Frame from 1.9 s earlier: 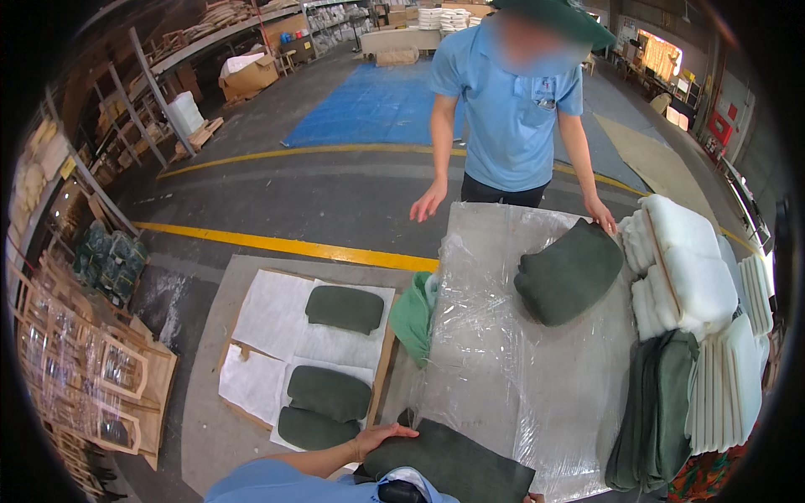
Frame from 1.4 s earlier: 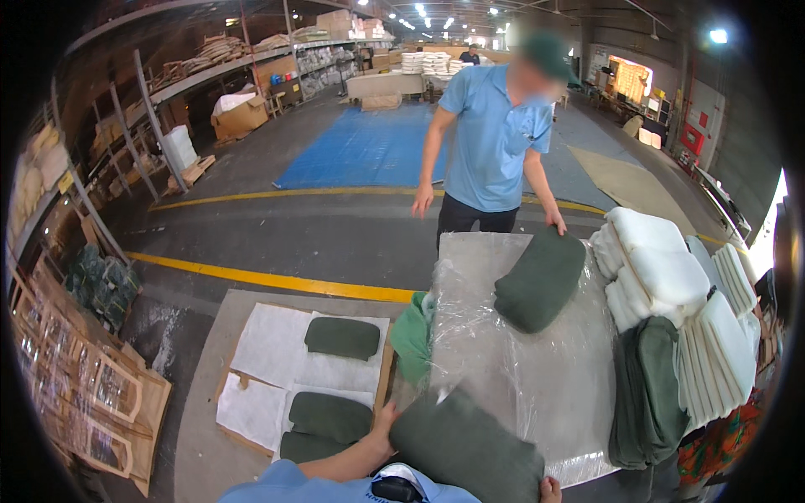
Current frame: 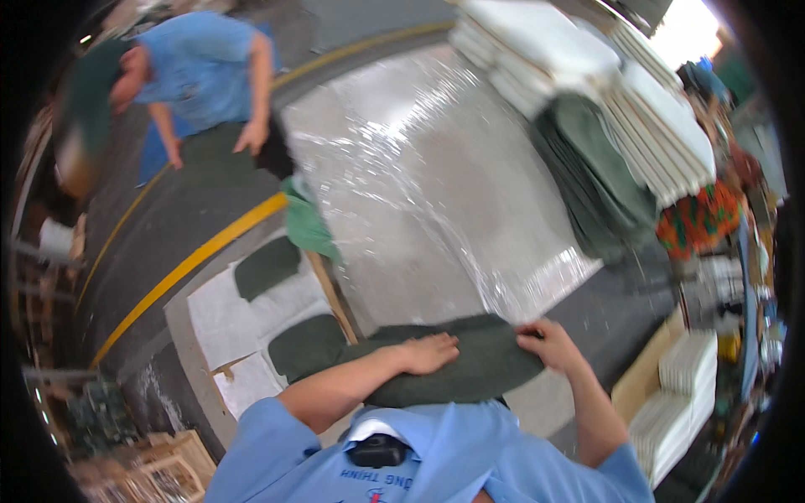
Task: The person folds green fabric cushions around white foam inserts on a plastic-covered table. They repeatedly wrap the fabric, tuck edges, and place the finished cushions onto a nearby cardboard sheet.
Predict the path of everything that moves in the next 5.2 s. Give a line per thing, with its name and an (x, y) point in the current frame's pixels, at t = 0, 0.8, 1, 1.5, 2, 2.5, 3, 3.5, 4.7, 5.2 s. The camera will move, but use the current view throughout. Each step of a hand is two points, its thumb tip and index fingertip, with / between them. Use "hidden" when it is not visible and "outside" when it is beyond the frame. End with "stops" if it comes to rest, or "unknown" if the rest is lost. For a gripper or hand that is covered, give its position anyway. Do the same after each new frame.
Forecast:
green fabric-covered foam cushion: (447, 361) (451, 367) (448, 353) (453, 352) (444, 348) (441, 353) (449, 361) (451, 358) (492, 291) (499, 287)
left hand: (456, 355)/(454, 341) (468, 332)/(463, 318) (453, 315)/(443, 305) (443, 296)/(430, 301) (369, 296)/(364, 289) (353, 347)/(341, 349) (351, 336)/(348, 350) (352, 316)/(358, 332) (485, 276)/(492, 249) (547, 207)/(560, 202)
right hand: (517, 339)/(517, 331) (507, 322)/(512, 317) (506, 305)/(510, 299) (497, 290)/(498, 287) (538, 301)/(541, 292) (529, 319)/(527, 330) (521, 314)/(531, 332) (522, 302)/(522, 313) (559, 208)/(558, 195) (552, 216)/(547, 231)

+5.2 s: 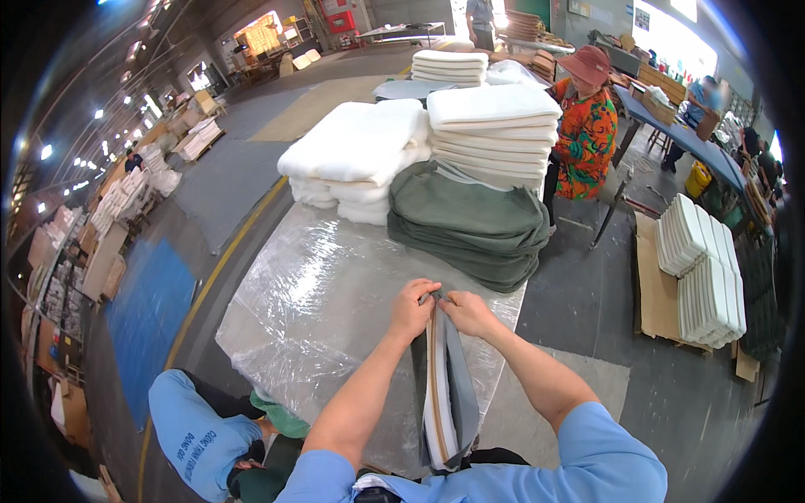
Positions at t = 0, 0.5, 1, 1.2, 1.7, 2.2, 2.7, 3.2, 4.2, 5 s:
green fabric-covered foam cushion: (441, 384) (448, 385) (432, 384) (432, 391) (415, 396) (394, 370) (365, 379) (385, 416) (376, 495) (380, 450)
left hand: (432, 297)/(439, 284) (429, 300)/(433, 305) (404, 310)/(409, 314) (402, 313)/(405, 316) (379, 323)/(386, 326) (355, 346)/(360, 348) (389, 394)/(334, 350) (399, 479)/(361, 408) outside (325, 501)/(317, 489)
right hand: (440, 302)/(448, 312) (432, 325)/(446, 327) (423, 318)/(426, 334) (435, 282)/(415, 299) (377, 300)/(383, 308) (365, 253)/(365, 293) (367, 288)/(364, 314) (430, 321)/(387, 356) (416, 412)/(419, 417) (414, 367)/(407, 363)

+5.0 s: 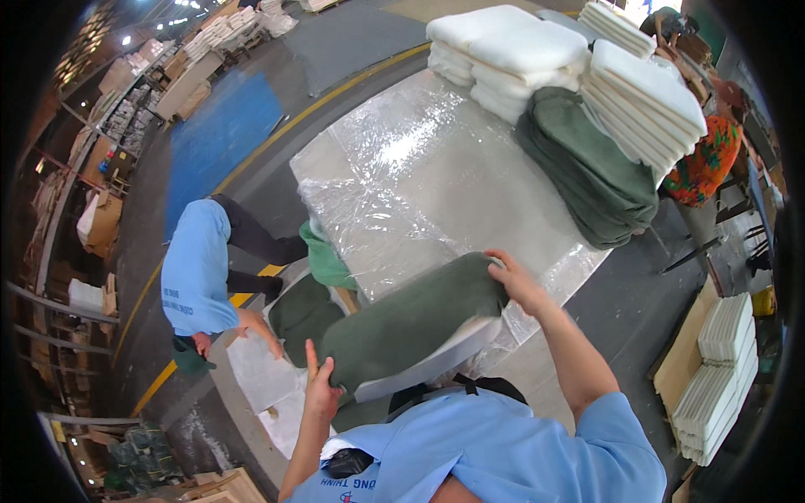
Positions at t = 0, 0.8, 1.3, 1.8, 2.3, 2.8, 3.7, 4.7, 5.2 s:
green fabric-covered foam cushion: (413, 327) (496, 297) (497, 290) (537, 308) (536, 294) (519, 279) (524, 268) (517, 264) (518, 266)
left hand: (327, 358)/(325, 342) (464, 398)/(435, 368) (487, 402)/(455, 383) (538, 231)/(519, 209) (524, 191)/(522, 190) (568, 128)/(587, 168) (523, 180)/(534, 200) (513, 170)/(528, 190) (516, 170)/(531, 192)
right hand: (491, 261)/(482, 255) (516, 204)/(507, 192) (498, 196)/(491, 185) (538, 193)/(537, 192) (530, 189)/(522, 183) (524, 212)/(520, 205) (531, 219)/(527, 215) (537, 157)/(522, 147) (525, 200)/(521, 193)

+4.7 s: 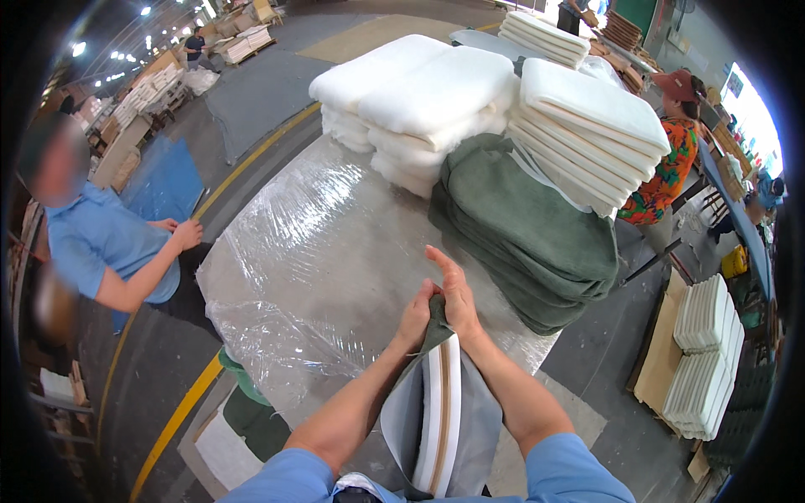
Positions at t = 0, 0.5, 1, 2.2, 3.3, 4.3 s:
green fabric-covered foam cushion: (440, 402) (443, 402) (440, 412) (429, 422) (299, 490) (379, 492)
left hand: (424, 278)/(447, 297) (428, 275)/(452, 296) (445, 296)/(466, 320) (439, 316)/(426, 296) outside/(235, 484) outside/(329, 488)
right hand: (448, 272)/(432, 247) (440, 331)/(432, 325) (453, 377)/(450, 371) (416, 374)/(416, 366) (381, 437)/(366, 429) (458, 427)/(453, 445)

